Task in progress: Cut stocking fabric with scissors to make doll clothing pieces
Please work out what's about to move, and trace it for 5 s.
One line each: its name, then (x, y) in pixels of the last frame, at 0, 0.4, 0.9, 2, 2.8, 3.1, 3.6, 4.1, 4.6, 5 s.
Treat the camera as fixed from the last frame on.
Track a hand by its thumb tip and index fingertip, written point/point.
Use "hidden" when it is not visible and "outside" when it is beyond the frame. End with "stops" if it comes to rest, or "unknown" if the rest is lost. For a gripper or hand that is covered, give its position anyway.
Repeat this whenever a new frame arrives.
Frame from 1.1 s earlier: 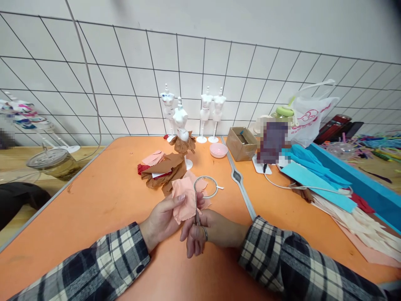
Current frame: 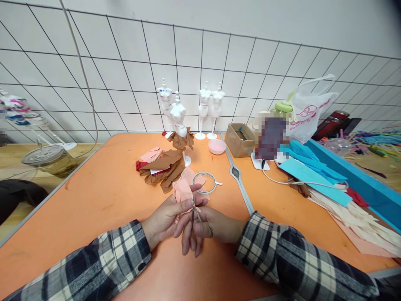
peach stocking fabric piece: (182, 194) (183, 197) (184, 197) (182, 200) (184, 202) (185, 204) (185, 202) (184, 202) (185, 205) (185, 208)
left hand: (193, 201)/(197, 187) (193, 202)/(199, 188) (189, 195)/(195, 183) (193, 201)/(196, 187) (194, 204)/(200, 189) (194, 208)/(202, 191) (187, 191)/(196, 187) (191, 194)/(190, 184) (195, 200)/(195, 188) (198, 203)/(200, 190)
right hand: (194, 233)/(179, 243) (194, 234)/(180, 244) (188, 231)/(182, 241) (194, 228)/(184, 242) (192, 234)/(180, 244) (191, 237)/(181, 247) (184, 226)/(182, 235) (190, 228)/(178, 235) (187, 232)/(179, 239) (188, 234)/(181, 243)

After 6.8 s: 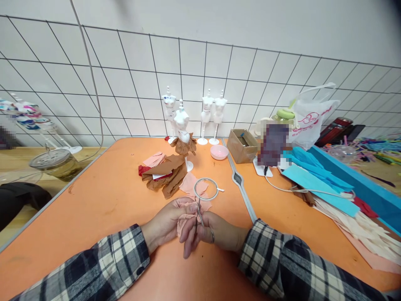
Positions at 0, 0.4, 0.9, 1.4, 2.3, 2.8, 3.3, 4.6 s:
small metal scissors: (200, 216) (198, 219) (197, 216) (197, 219) (203, 203) (194, 204) (192, 207) (222, 183)
left hand: (197, 207)/(197, 214) (199, 211)/(199, 217) (199, 212)/(198, 215) (199, 213)/(198, 216) (205, 212)/(203, 215) (197, 211)/(198, 219) unknown
right hand: (200, 233)/(186, 247) (196, 239)/(181, 257) (193, 237)/(180, 253) (191, 238)/(180, 253) (205, 205)/(198, 182) (205, 208)/(194, 191) (201, 211)/(193, 200) (198, 204)/(196, 191)

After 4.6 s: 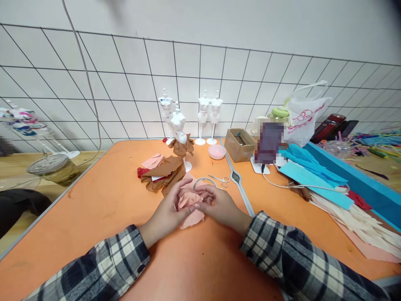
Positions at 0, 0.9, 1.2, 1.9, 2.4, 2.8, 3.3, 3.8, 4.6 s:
peach stocking fabric piece: (190, 207) (197, 202) (195, 203) (194, 200) (194, 201) (192, 200) (194, 205) stops
left hand: (196, 204)/(191, 181) (188, 208)/(194, 200) (191, 207)/(191, 191) (198, 218)/(207, 197) (199, 220)/(207, 199) (200, 215)/(206, 197) (193, 202)/(194, 200) (193, 204)/(196, 202) (192, 202)/(195, 204)
right hand: (197, 203)/(195, 191) (208, 193)/(205, 193) (208, 195)/(204, 197) (222, 185)/(224, 189) (222, 187)/(222, 190) (215, 187)/(214, 189) (205, 199)/(199, 201) (202, 203)/(196, 204) (201, 205)/(198, 206)

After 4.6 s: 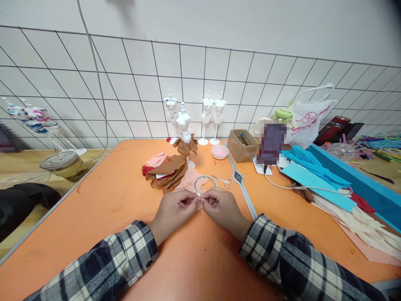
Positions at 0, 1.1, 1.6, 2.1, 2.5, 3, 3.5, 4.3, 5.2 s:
small open cardboard box: (242, 145) (242, 145) (242, 145) (242, 145) (242, 145) (236, 145) (230, 148) (234, 150) (234, 150)
round pink container: (219, 151) (219, 151) (219, 151) (219, 151) (219, 151) (219, 151) (210, 153) stops
left hand: (195, 199)/(198, 202) (191, 191)/(189, 195) (199, 200)/(199, 203) (197, 202)/(202, 188) (196, 199)/(202, 188) (196, 199)/(203, 189) (194, 198)/(201, 190) (190, 192)/(195, 192) (193, 201)/(192, 208)
right hand: (204, 203)/(201, 204) (209, 190)/(208, 193) (200, 200)/(212, 171) (248, 140)/(252, 125) (250, 144)/(250, 133) (241, 149)/(248, 133) (228, 158)/(235, 139) (205, 218)/(193, 189) (199, 207)/(195, 197)

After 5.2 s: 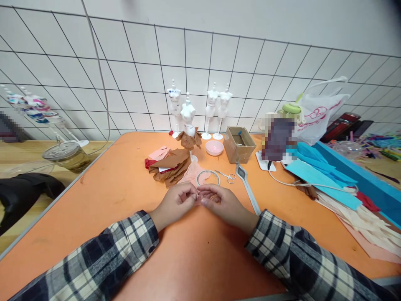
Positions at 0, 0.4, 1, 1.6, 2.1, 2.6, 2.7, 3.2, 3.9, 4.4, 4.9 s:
left hand: (197, 195)/(195, 201) (198, 199)/(196, 205) (198, 196)/(198, 195) (201, 198)/(198, 201) (202, 202)/(202, 201) (204, 201)/(208, 186) (206, 207)/(210, 188) (205, 208)/(209, 191) (205, 209)/(209, 191) (205, 208)/(209, 191) (209, 207)/(213, 191)
right hand: (202, 201)/(198, 191) (204, 200)/(199, 201) (210, 190)/(209, 193) (211, 189)/(206, 194) (208, 199)/(204, 199) (222, 183)/(220, 185) (223, 184)/(221, 185) (222, 186)/(216, 183) (223, 190)/(217, 180) (220, 186)/(215, 183) (218, 188)/(217, 189)

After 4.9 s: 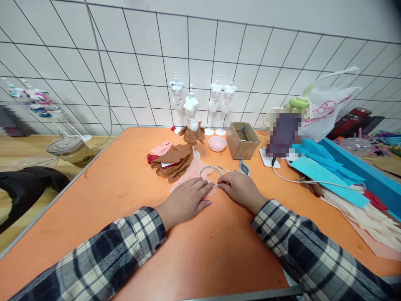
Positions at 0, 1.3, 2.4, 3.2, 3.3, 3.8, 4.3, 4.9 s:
peach stocking fabric piece: (207, 191) (202, 182) (202, 188) (204, 181) (204, 182) (209, 174) (199, 196) (204, 192)
thin white tape roll: (211, 176) (219, 166) stops
left hand: (211, 202)/(216, 186) (186, 193)/(193, 189) (188, 190)/(199, 174) (193, 195)/(199, 195) (194, 195)/(200, 193) (201, 198)/(204, 188) (186, 184)/(194, 179) (196, 210)/(198, 211)
right hand: (220, 184)/(219, 185) (215, 191)/(212, 187) (211, 191)/(208, 193) (211, 192)/(207, 181) (211, 189)/(209, 184) (213, 167)/(208, 163) (208, 204)/(203, 207) (203, 215)/(205, 212)

